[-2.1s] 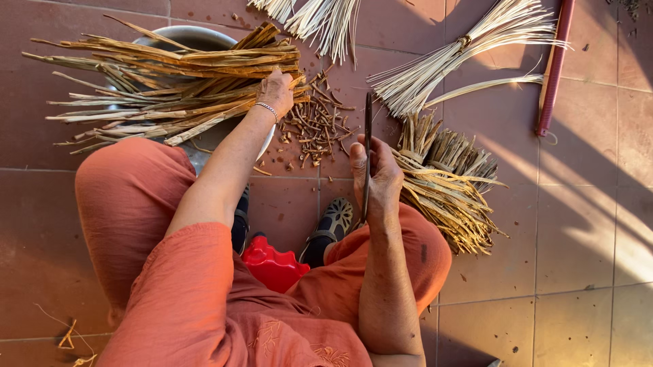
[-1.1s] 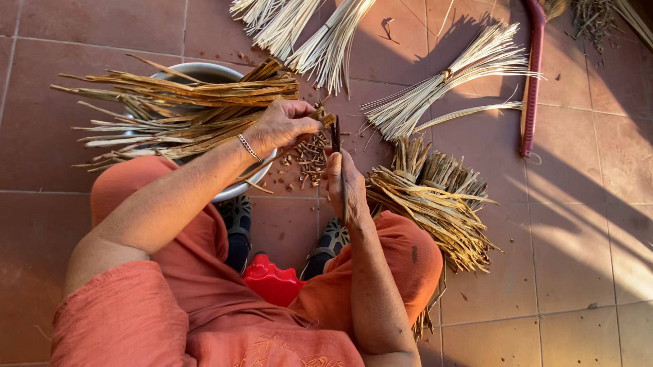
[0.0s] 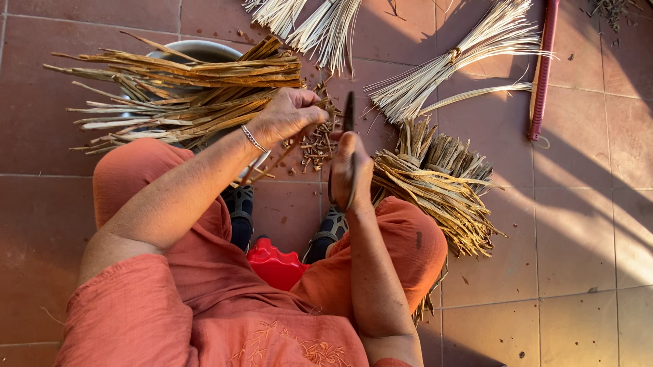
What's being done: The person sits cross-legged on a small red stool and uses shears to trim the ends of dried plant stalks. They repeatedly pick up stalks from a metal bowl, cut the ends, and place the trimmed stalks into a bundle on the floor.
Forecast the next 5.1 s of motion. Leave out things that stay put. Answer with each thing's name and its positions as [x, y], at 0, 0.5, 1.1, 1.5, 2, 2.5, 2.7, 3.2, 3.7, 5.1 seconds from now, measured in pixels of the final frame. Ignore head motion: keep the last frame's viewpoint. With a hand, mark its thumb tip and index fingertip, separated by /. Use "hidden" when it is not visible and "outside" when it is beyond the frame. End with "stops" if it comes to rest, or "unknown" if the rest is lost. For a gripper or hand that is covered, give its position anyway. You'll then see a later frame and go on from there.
large black metal shears: [348, 146] [367, 143] [369, 143] [343, 146] [336, 152] [336, 150] [337, 148] [373, 143] [379, 140] [335, 146]
small bunch of dried brown stalks: [286, 149] [185, 73] hidden hidden hidden hidden hidden hidden hidden hidden
small bunch of dried brown stalks: hidden hidden [228, 126] [246, 110] [287, 146] [289, 146] [288, 147] [196, 95] hidden hidden
small bunch of dried brown stalks: hidden hidden hidden hidden hidden hidden hidden hidden [226, 127] [277, 149]
left hand: [324, 112]/[323, 113] [270, 38]/[265, 40] [279, 99]/[279, 98] [302, 90]/[295, 89] [324, 115]/[320, 115] [323, 114]/[321, 117] [323, 116]/[319, 120] [257, 33]/[252, 27] [289, 112]/[290, 109] [322, 108]/[318, 111]
right hand: [353, 138]/[335, 140] [386, 131]/[354, 126] [382, 133]/[355, 129] [345, 136]/[330, 139] [333, 138]/[324, 140] [333, 138]/[322, 139] [336, 136]/[324, 140] [388, 134]/[354, 131] [393, 130]/[363, 129] [329, 138]/[324, 144]

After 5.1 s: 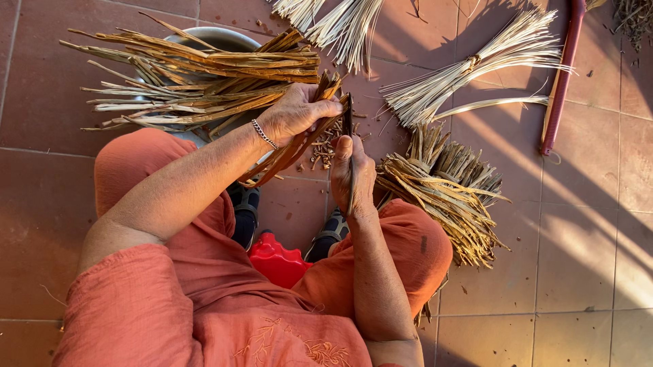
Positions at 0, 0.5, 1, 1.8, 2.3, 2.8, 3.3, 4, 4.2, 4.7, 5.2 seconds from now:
large black metal shears: [349, 148] [359, 147] [373, 145] [383, 141] [353, 147] [349, 145] [345, 144] [341, 142] [348, 139] [376, 149] [377, 155]
small bunch of dried brown stalks: [291, 146] [277, 136] hidden hidden hidden hidden hidden hidden hidden hidden hidden
small bunch of dried brown stalks: hidden hidden hidden [218, 104] [281, 133] [290, 145] [287, 144] [285, 149] [282, 157] [197, 76] [197, 85]
left hand: [339, 109]/[335, 111] [325, 91]/[324, 94] unknown
right hand: [345, 140]/[338, 144] [365, 139]/[345, 140] [381, 135]/[359, 133] [386, 135]/[366, 134] [351, 133]/[342, 134] [343, 134]/[341, 136] [343, 137]/[332, 133] [345, 138]/[329, 145] [366, 134]/[337, 140] [398, 139]/[361, 135] [389, 143]/[365, 143]

